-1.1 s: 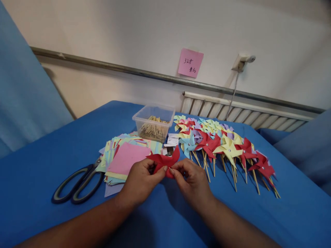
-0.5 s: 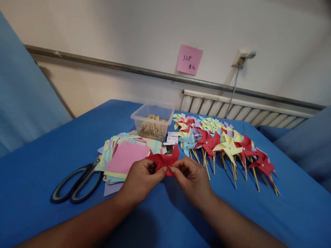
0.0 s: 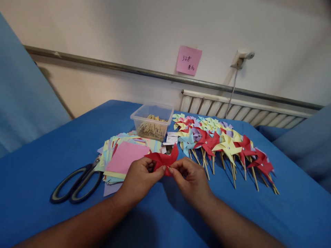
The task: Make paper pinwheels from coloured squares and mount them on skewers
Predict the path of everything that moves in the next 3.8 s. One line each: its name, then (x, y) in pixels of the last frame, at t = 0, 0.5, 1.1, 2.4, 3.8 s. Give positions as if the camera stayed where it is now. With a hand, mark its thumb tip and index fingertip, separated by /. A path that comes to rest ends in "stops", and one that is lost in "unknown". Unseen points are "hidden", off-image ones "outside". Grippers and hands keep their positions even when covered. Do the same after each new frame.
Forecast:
red paper pinwheel: (165, 162) (165, 162) (166, 163) (167, 168) (158, 161)
left hand: (168, 167)/(167, 166) (168, 168)/(168, 166) (165, 169)/(168, 166) (166, 173)/(167, 173) (161, 160)/(164, 165)
right hand: (173, 169)/(171, 172) (172, 169)/(171, 173) (172, 169)/(171, 174) (171, 171)/(169, 169) (170, 173)/(161, 165)

